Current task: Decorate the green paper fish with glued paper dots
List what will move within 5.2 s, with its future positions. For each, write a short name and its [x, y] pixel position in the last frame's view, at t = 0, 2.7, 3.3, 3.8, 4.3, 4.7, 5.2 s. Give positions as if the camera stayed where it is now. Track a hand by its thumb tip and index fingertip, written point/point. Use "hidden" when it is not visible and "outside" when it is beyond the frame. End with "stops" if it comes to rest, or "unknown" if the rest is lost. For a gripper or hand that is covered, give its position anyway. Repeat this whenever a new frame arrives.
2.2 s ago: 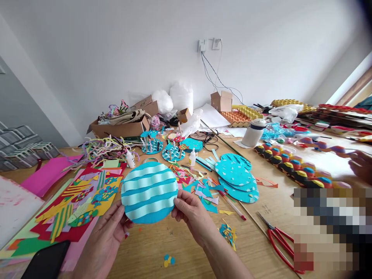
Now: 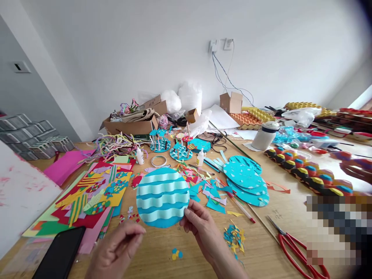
blue disc with wavy stripes: [163, 197] hidden hidden [187, 239] [187, 233] [194, 231] [198, 238]
small bunch of blue and yellow paper dots: [177, 253] [177, 253] [177, 253] [177, 253] [177, 253] [161, 252] hidden

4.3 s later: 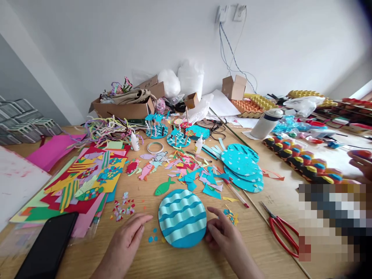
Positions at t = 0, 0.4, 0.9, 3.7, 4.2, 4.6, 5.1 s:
blue disc with wavy stripes: [183, 218] [190, 216] [194, 221] [179, 218] stops
small bunch of blue and yellow paper dots: [153, 236] [157, 236] hidden hidden hidden hidden [120, 227]
left hand: [148, 226]/[153, 219] [144, 251]/[158, 239] [159, 275]/[166, 238] [162, 186]/[165, 185] [162, 185]/[166, 184] [158, 186]/[162, 182] [146, 191]/[152, 186]
right hand: [206, 223]/[206, 211] [209, 217]/[211, 210] [216, 226]/[217, 218] unknown

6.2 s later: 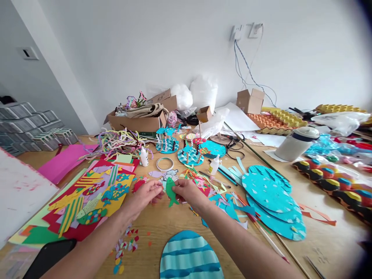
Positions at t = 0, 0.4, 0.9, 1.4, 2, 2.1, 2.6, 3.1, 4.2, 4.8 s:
green paper fish: [171, 191] [151, 192] [155, 196] [153, 193] [154, 189] [154, 189] [154, 190] [153, 190] [152, 192] [149, 193]
pale mint paper fish: [165, 184] [165, 184] [165, 184] [165, 184] [165, 184] [165, 184] [165, 184] [165, 184] [165, 184] [157, 196]
left hand: [161, 187]/[163, 186] [152, 191]/[154, 189] [151, 197]/[156, 189] [148, 193]/[153, 189] [149, 194]/[156, 186] [149, 195]/[156, 186] [148, 195]/[157, 188] [149, 193]/[152, 190] [146, 195]/[154, 191] [152, 194]/[148, 195]
right hand: [172, 189]/[172, 193] [165, 192]/[164, 190] [161, 194]/[160, 195] [167, 197]/[166, 195] [163, 197]/[162, 196] [163, 197]/[161, 195] [166, 196]/[163, 192] [162, 197]/[160, 195] [158, 201]/[155, 194] [171, 197]/[166, 191]

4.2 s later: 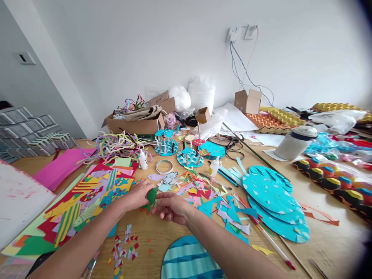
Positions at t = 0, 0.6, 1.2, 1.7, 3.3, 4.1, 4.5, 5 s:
green paper fish: [152, 196] [148, 198] [156, 192] [159, 189] [147, 196] stops
pale mint paper fish: [164, 188] [156, 201] stops
left hand: [146, 200]/[153, 195] [152, 198]/[147, 199] [149, 194]/[158, 187] [157, 192]/[161, 188] [152, 209]/[161, 202] [160, 263]/[173, 247] [129, 243]/[138, 222] [130, 220]/[144, 205]
right hand: [157, 205]/[155, 199] [171, 201]/[166, 195] [171, 189]/[169, 187] [171, 189]/[169, 188] [171, 186]/[169, 184] [202, 252]/[194, 244] [210, 254]/[203, 255] [145, 208]/[135, 206]

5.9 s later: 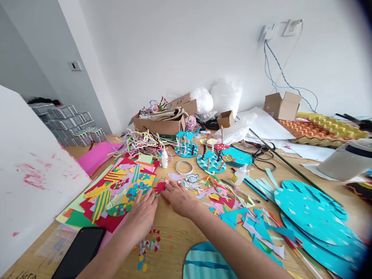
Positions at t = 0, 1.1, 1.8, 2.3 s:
left hand: [152, 211]/[159, 198] [169, 230]/[184, 227] outside outside/[179, 265]
right hand: [168, 198]/[160, 194] [183, 208]/[173, 204] unknown

